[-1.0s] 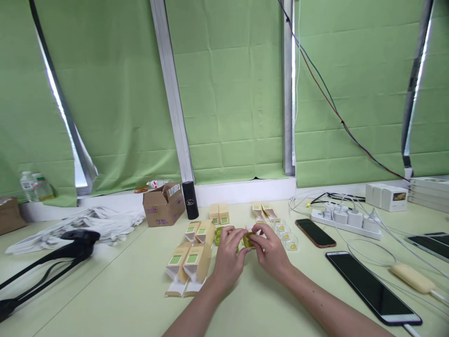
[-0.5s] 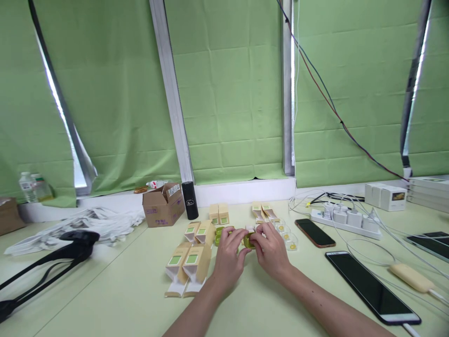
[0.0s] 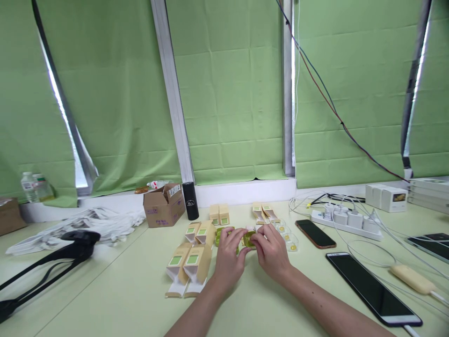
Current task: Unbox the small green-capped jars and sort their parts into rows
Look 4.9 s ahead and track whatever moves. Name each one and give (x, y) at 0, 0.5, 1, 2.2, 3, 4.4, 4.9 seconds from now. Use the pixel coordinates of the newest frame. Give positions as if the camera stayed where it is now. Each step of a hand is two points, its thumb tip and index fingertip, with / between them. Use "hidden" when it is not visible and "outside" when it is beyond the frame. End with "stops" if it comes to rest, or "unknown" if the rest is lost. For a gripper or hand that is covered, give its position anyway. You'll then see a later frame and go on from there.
green jar cap: (249, 240) (248, 238) (245, 236) (225, 227) (222, 224) (221, 250) (221, 250)
left hand: (248, 245)/(250, 231) (246, 244)/(247, 230) (244, 243)/(245, 229) (226, 231)/(219, 222) (219, 226)/(221, 229) (221, 248)/(220, 259) (223, 250)/(220, 261)
right hand: (257, 238)/(252, 243) (257, 239)/(252, 243) (256, 240)/(251, 244) (243, 241)/(241, 244) (245, 276)/(241, 279) (246, 268)/(234, 258) (244, 269)/(235, 262)

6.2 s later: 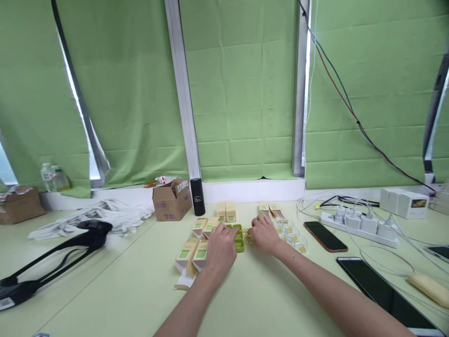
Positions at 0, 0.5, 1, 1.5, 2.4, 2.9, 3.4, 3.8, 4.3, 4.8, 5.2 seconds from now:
cream carton with green label: (231, 213) (231, 213) (231, 213) (231, 213) (233, 213) (235, 215) (248, 220) (256, 256) stops
left hand: (232, 238)/(242, 234) (231, 240)/(241, 236) (229, 239)/(239, 237) (222, 228)/(230, 224) (228, 218)/(232, 213) (232, 217)/(233, 208) (244, 220)/(243, 213) (249, 258)/(251, 243) (240, 255)/(245, 238) (247, 261)/(247, 236) (259, 267)/(255, 243)
right hand: (255, 235)/(251, 235) (253, 235)/(250, 236) (255, 233)/(249, 233) (257, 276)/(254, 278) (256, 277)/(252, 276) (256, 278)/(251, 275) (273, 240)/(269, 240) (275, 255)/(267, 246) (274, 259)/(271, 256) (277, 252)/(275, 252) (276, 249)/(274, 249)

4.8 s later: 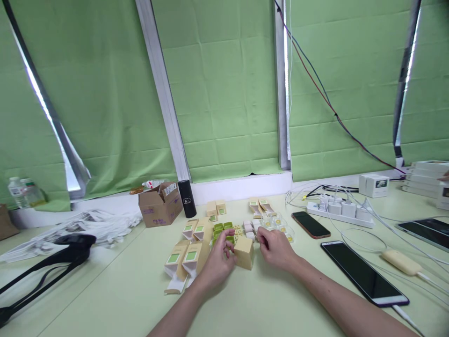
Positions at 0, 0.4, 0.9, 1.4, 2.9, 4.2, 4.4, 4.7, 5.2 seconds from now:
cream carton with green label: (243, 252) (246, 252) (244, 242) (239, 241) (245, 241) (240, 243) (239, 243) (238, 241) (234, 237)
green jar cap: hidden hidden hidden hidden hidden (247, 238) (249, 234) (256, 229) (269, 220)
small clear jar: hidden hidden hidden hidden hidden hidden (245, 239) (250, 234) (264, 225)
left hand: (236, 258)/(236, 234) (248, 263)/(245, 239) (241, 253)/(240, 235) (238, 250)/(242, 240) (238, 256)/(240, 229) (236, 251)/(241, 232) (235, 250)/(239, 230) (238, 249)/(237, 229) (233, 244)/(226, 226)
right hand: (265, 246)/(263, 246) (264, 243)/(262, 243) (254, 243)/(251, 234) (253, 249)/(245, 236) (262, 241)/(248, 234) (251, 234)/(252, 239) (253, 230)/(255, 235) (259, 222)/(261, 228) (273, 213)/(274, 219)

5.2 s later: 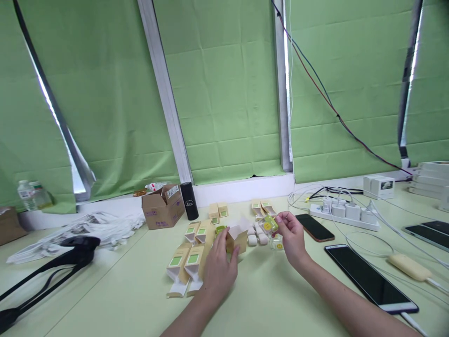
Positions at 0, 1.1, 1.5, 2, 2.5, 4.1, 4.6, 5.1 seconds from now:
cream carton with green label: (236, 240) (240, 233) (255, 220) (252, 223) (250, 225) (251, 225) (252, 232) (253, 233)
green jar cap: (272, 223) (253, 258) stops
small clear jar: (267, 227) (254, 269) stops
left hand: (236, 246)/(228, 228) (232, 229)/(238, 222) (239, 226)/(241, 215) (245, 238)/(243, 223) (244, 240)/(241, 225) (244, 239)/(238, 227) (241, 237)/(240, 225) (235, 230)/(241, 231)
right hand: (275, 216)/(277, 221) (253, 236)/(245, 234) (260, 226)/(251, 226) (256, 229)/(251, 228) (253, 233)/(251, 228) (257, 228)/(251, 231) (258, 227)/(255, 234) (257, 228)/(255, 234)

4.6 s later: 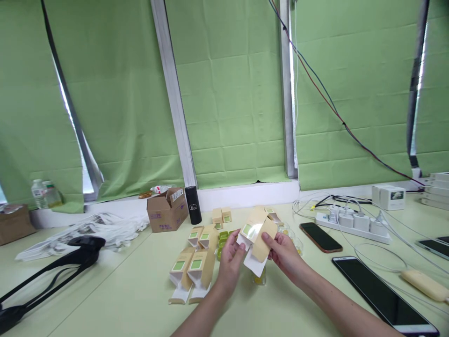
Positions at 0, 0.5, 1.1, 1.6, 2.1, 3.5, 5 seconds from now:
cream carton with green label: (257, 239) (258, 240) (250, 233) (254, 239) (234, 204) (252, 216) (251, 217)
green jar cap: (258, 266) (258, 266) (258, 266) (258, 266) (258, 266) (258, 266) (261, 238)
small clear jar: (259, 280) (259, 280) (259, 280) (259, 280) (259, 280) (259, 280) (260, 248)
left hand: (246, 243)/(245, 231) (240, 236)/(246, 237) (238, 239)/(239, 235) (237, 242)/(245, 241) (231, 207)/(228, 209) (250, 208)/(247, 207) (244, 241)/(246, 241)
right hand: (263, 233)/(259, 241) (262, 235)/(260, 241) (270, 230)/(264, 232) (264, 242)/(263, 237) (263, 237)/(262, 238) (265, 236)/(263, 237) (267, 247)/(261, 234)

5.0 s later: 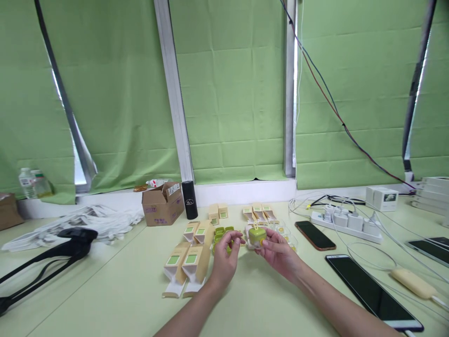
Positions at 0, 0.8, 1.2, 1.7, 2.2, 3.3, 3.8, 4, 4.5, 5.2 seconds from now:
green jar cap: (257, 235) (251, 242) (248, 242) (244, 242) (233, 233) stops
small clear jar: (256, 244) (257, 244) (255, 244) (253, 243) (253, 243) (299, 250) (304, 257) (302, 257) (301, 258) (299, 259)
left hand: (240, 238)/(243, 237) (247, 240)/(246, 236) (244, 238)/(241, 241) (242, 235)/(237, 241) (229, 227)/(226, 234) (231, 228)/(229, 234) stops
right hand: (263, 243)/(258, 231) (252, 254)/(254, 234) (249, 252)/(252, 235) (248, 253)/(251, 237) (252, 253)/(255, 235) (302, 247)/(299, 252) (310, 259)/(302, 265) (309, 259)/(300, 261) (294, 261)/(286, 253) (249, 243)/(241, 226)

